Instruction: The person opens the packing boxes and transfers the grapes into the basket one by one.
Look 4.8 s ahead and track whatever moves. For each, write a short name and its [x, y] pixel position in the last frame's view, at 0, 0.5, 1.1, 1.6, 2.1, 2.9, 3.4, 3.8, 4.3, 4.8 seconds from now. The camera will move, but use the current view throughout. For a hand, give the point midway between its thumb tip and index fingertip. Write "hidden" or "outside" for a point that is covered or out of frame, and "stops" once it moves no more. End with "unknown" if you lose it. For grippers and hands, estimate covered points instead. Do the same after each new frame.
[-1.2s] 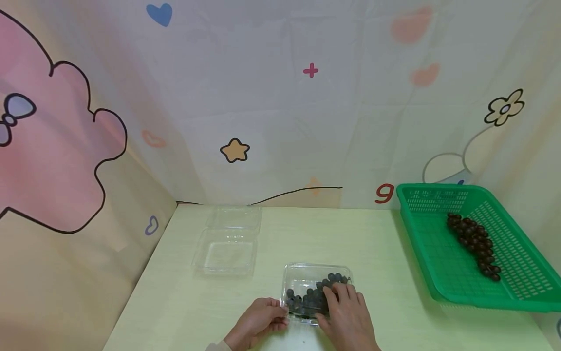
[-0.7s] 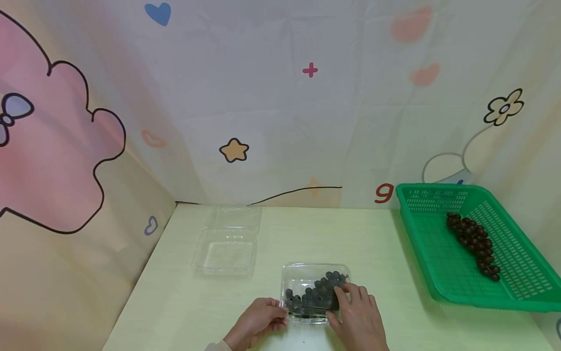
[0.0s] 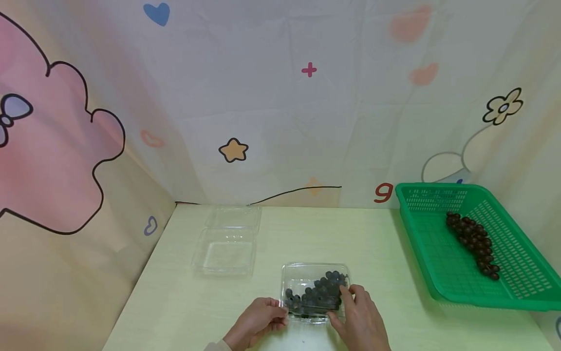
right hand: [335, 292] [336, 292] [338, 293] [340, 293] [341, 294] [341, 293] [343, 293] [348, 293] [349, 290] [350, 285]

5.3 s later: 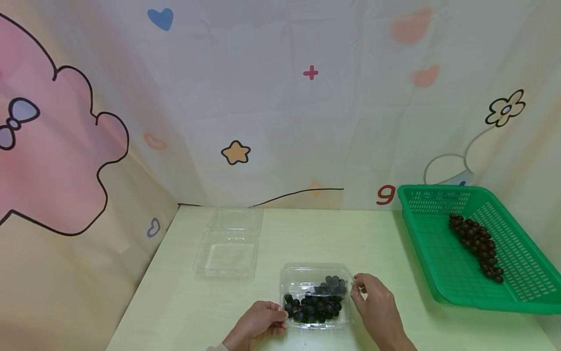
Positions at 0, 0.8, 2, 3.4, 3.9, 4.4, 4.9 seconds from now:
clear plastic clamshell box: [316, 294] [317, 292] [317, 282] stops
right hand: [352, 277] [352, 262] [346, 249] [345, 245] [344, 246] [344, 248] [343, 251]

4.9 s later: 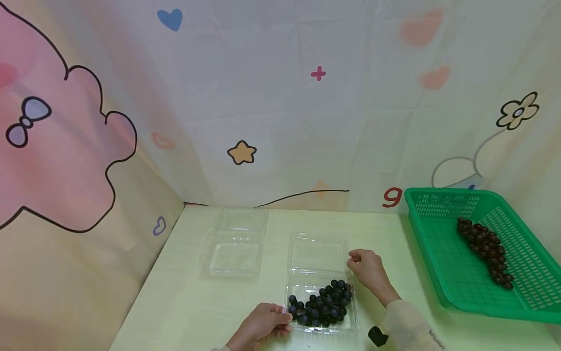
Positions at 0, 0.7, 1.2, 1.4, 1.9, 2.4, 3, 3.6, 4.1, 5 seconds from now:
left hand: [294, 308] [293, 308] [291, 301] [289, 293] [288, 275] [291, 275] [290, 280] stops

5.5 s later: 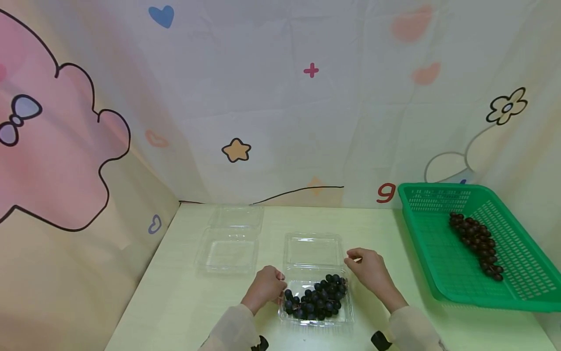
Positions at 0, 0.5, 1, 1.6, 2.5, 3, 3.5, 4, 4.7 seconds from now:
bunch of black grapes: [317, 300] [317, 300] [317, 300] [317, 300] [318, 300] [318, 299] [318, 297] [319, 293] [326, 287]
right hand: [344, 252] [343, 255] [342, 264] [340, 271] [337, 276] [336, 273] [333, 268] [330, 265] [330, 260]

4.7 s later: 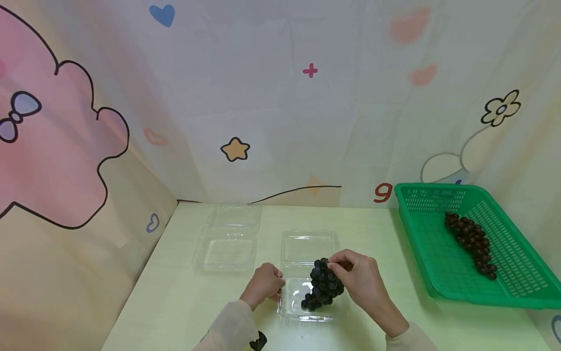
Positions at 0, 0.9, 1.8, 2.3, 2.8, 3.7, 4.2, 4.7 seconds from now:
bunch of black grapes: [323, 285] [332, 274] [367, 263] [406, 254] [447, 247] [492, 241] [497, 249] hidden
right hand: [328, 258] [336, 248] [373, 235] [416, 225] [459, 215] [510, 202] [512, 215] unknown

